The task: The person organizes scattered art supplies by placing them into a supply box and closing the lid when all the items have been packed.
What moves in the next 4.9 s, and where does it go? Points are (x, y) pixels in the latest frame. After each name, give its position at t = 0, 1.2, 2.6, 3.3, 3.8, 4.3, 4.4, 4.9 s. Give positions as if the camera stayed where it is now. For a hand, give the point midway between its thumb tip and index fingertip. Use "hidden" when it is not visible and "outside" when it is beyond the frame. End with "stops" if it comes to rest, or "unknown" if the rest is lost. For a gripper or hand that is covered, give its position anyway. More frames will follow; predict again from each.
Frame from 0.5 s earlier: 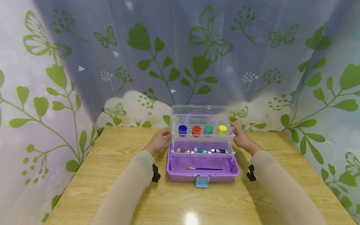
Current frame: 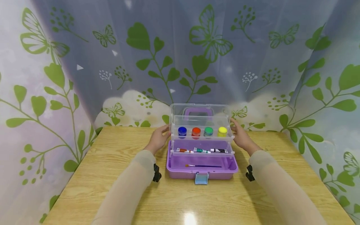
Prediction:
left hand: (172, 126) (172, 124) (173, 120) (175, 128) (175, 132) (175, 136) (175, 137) (176, 140)
right hand: (228, 125) (228, 122) (230, 120) (230, 129) (228, 134) (227, 137) (227, 138) (226, 141)

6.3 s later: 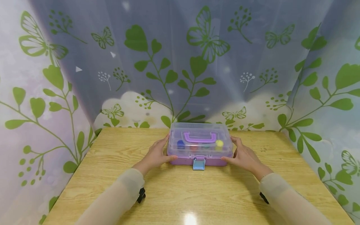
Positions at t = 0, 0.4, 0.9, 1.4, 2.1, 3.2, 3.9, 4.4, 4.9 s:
right hand: (224, 145) (224, 145) (224, 145) (224, 145) (226, 144) (205, 162) (204, 161) (205, 163) (205, 164)

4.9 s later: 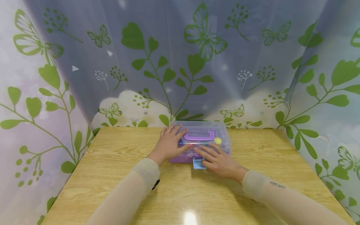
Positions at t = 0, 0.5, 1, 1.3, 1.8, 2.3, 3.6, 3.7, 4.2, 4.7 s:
right hand: (203, 162) (200, 153) (199, 151) (200, 152) (200, 152) (200, 155) stops

